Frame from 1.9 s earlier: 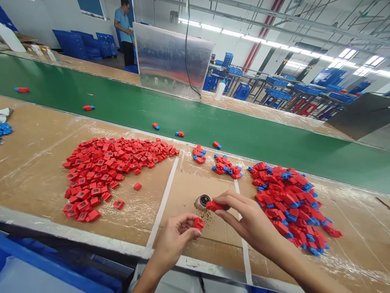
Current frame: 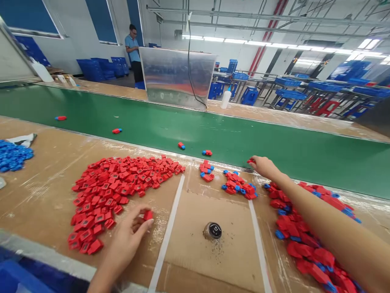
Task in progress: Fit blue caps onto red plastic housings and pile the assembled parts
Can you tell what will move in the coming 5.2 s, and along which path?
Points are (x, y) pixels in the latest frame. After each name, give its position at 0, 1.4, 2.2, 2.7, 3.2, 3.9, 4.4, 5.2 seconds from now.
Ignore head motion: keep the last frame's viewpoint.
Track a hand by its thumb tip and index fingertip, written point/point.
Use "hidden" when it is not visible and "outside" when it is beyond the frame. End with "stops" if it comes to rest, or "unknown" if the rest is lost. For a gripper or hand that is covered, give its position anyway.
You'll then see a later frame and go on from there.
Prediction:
red housing with blue cap: (251, 163) (226, 264) (222, 276) hidden hidden hidden hidden hidden
red square end piece: (149, 216) (208, 266) (214, 277) hidden hidden hidden hidden hidden
red housing with blue cap: (207, 152) (207, 152) (207, 152) (207, 152) (242, 159) (246, 240) (225, 241) (217, 274)
red square end piece: (124, 233) (124, 233) (124, 233) hidden hidden (178, 247) (196, 264) (206, 267)
left hand: (152, 219)/(153, 211) (211, 268)/(210, 255) (216, 279)/(221, 269) unknown
right hand: (248, 164)/(248, 162) (229, 256)/(219, 242) (221, 279)/(211, 270) (328, 226)/(318, 217) (239, 158)/(243, 157) (242, 234)/(233, 226) (226, 235)/(222, 232) (218, 273)/(210, 265)

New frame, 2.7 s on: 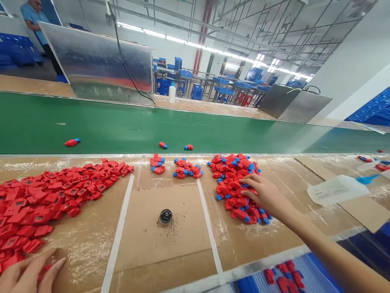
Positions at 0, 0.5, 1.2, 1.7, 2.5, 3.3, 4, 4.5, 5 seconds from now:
red housing with blue cap: (189, 147) (189, 152) (182, 213) (173, 221) (163, 259) (166, 267) hidden hidden hidden
red square end piece: hidden hidden (123, 258) (145, 266) (155, 262) (159, 275) hidden hidden hidden
red housing with blue cap: (163, 145) (163, 145) (163, 145) (163, 145) (163, 145) (163, 145) (202, 147) (206, 152) (177, 218)
red square end piece: hidden hidden hidden hidden hidden hidden (72, 206) (99, 236) (143, 251)
right hand: (242, 185)/(237, 180) (188, 150)/(191, 149) (185, 214)/(177, 212) (175, 223)/(172, 221) (166, 262)/(158, 258) (176, 260)/(168, 259) (205, 147)/(204, 144) (205, 154)/(203, 151) (179, 220)/(172, 213)

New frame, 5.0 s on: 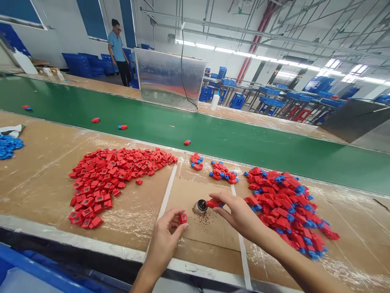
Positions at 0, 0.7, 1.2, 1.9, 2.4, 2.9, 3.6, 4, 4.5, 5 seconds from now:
red housing with blue cap: (214, 203) (208, 209) (199, 221) (198, 221) hidden hidden hidden hidden hidden hidden
red square end piece: (183, 218) (195, 226) (196, 225) (193, 232) hidden hidden hidden hidden hidden hidden
red housing with blue cap: (187, 142) (187, 142) (187, 142) (187, 142) (187, 142) (217, 136) (238, 175) (225, 208) (214, 201) (205, 205)
red square end piece: (139, 181) (139, 181) (139, 181) (139, 181) (139, 181) (149, 187) (172, 210) (170, 222) (182, 223) (195, 229)
left hand: (186, 222)/(187, 214) (197, 231)/(197, 224) (199, 230)/(200, 224) (195, 238)/(200, 240) unknown
right hand: (215, 206)/(209, 198) (213, 214)/(207, 208) (206, 228)/(199, 221) (203, 235)/(194, 234) (304, 190)/(299, 185) (219, 147)/(217, 144) (238, 176)/(227, 176) (224, 204)/(216, 204) (216, 205)/(210, 200) (211, 206)/(206, 202)

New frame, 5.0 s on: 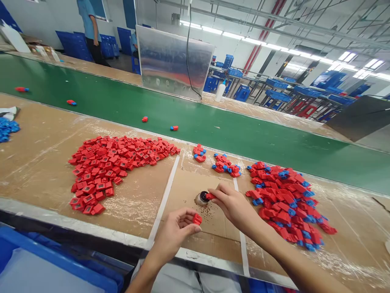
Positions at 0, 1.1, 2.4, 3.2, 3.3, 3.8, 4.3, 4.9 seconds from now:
red housing with blue cap: (210, 196) (202, 222) hidden hidden hidden hidden hidden hidden
red housing with blue cap: (174, 128) (174, 128) (197, 132) (230, 163) (238, 180) (221, 193) (211, 196) (211, 195)
red square end piece: hidden hidden hidden (178, 194) (186, 201) (193, 209) (194, 212) (196, 213)
left hand: (201, 226)/(200, 217) (198, 228)/(201, 229) (158, 154)/(162, 154) (184, 199)/(180, 194) (189, 205)/(187, 197) (197, 216)/(195, 206) (197, 216)/(196, 208) (197, 217)/(198, 209)
right hand: (213, 197)/(208, 194) (205, 223)/(199, 225) (199, 133)/(201, 131) (223, 167)/(220, 158) (229, 187)/(226, 175) (219, 196)/(211, 188) (212, 199)/(208, 198) (212, 198)/(208, 198)

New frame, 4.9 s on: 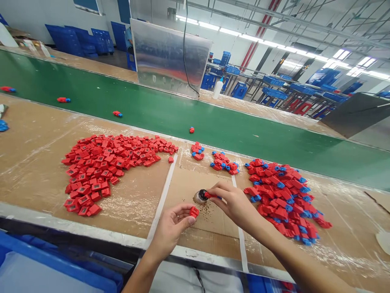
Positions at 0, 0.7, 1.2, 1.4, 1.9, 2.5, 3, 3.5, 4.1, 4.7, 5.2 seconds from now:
red housing with blue cap: (210, 195) (204, 209) (198, 216) (202, 217) hidden hidden hidden hidden hidden hidden hidden
red square end piece: (194, 212) (196, 215) (194, 220) (194, 221) hidden hidden hidden hidden hidden hidden hidden
red housing with blue cap: (191, 130) (191, 130) (191, 130) (191, 130) (191, 130) (219, 120) (250, 143) (227, 191) (211, 195) (205, 207) (204, 214)
red square end piece: (171, 160) (171, 160) (171, 160) (171, 160) (169, 160) (168, 160) (167, 189) (168, 200) (191, 212) (195, 214) (196, 216)
left hand: (196, 216)/(196, 208) (198, 219)/(199, 212) (197, 224)/(200, 222) (197, 225)/(201, 223) (177, 150)/(176, 146) (170, 162)/(172, 162) (171, 189)/(172, 181) (173, 202)/(173, 191) (194, 215)/(191, 201) (199, 221)/(199, 210) (199, 221)/(201, 211)
right hand: (211, 197)/(206, 197) (205, 212)/(199, 207) (202, 219)/(198, 224) (201, 221)/(196, 225) (282, 166)/(279, 166) (213, 138)/(212, 135) (232, 162)/(229, 155) (224, 193)/(214, 184) (212, 198)/(208, 194) (207, 211)/(202, 204) (204, 219)/(201, 216)

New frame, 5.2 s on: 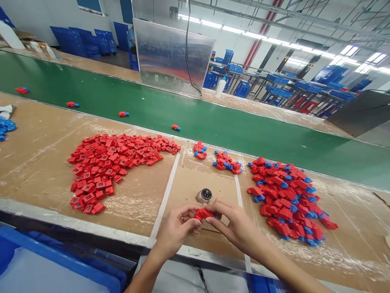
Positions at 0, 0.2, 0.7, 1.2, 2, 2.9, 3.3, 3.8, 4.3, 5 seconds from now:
red housing with blue cap: (176, 128) (176, 128) (176, 128) (176, 128) (198, 102) (249, 193) (220, 191) (215, 195) (209, 211) (236, 201)
red square end piece: hidden hidden hidden hidden (159, 181) (197, 206) (199, 210) (199, 213) (200, 214) (214, 208)
left hand: (201, 219)/(204, 210) (201, 221)/(204, 215) (201, 218)/(201, 208) (157, 156)/(154, 157) (161, 183)/(163, 178) (200, 212)/(199, 202) (201, 217)/(201, 207) (201, 218)/(202, 211) (203, 220)/(206, 212) (195, 209)/(194, 199)
right hand: (207, 217)/(204, 215) (206, 219)/(201, 219) (218, 213)/(211, 211) (304, 161)/(299, 161) (199, 134)/(199, 132) (233, 195)/(228, 189) (216, 195)/(211, 190) (215, 200)/(211, 194) (209, 216)/(204, 209) (229, 203)/(223, 199)

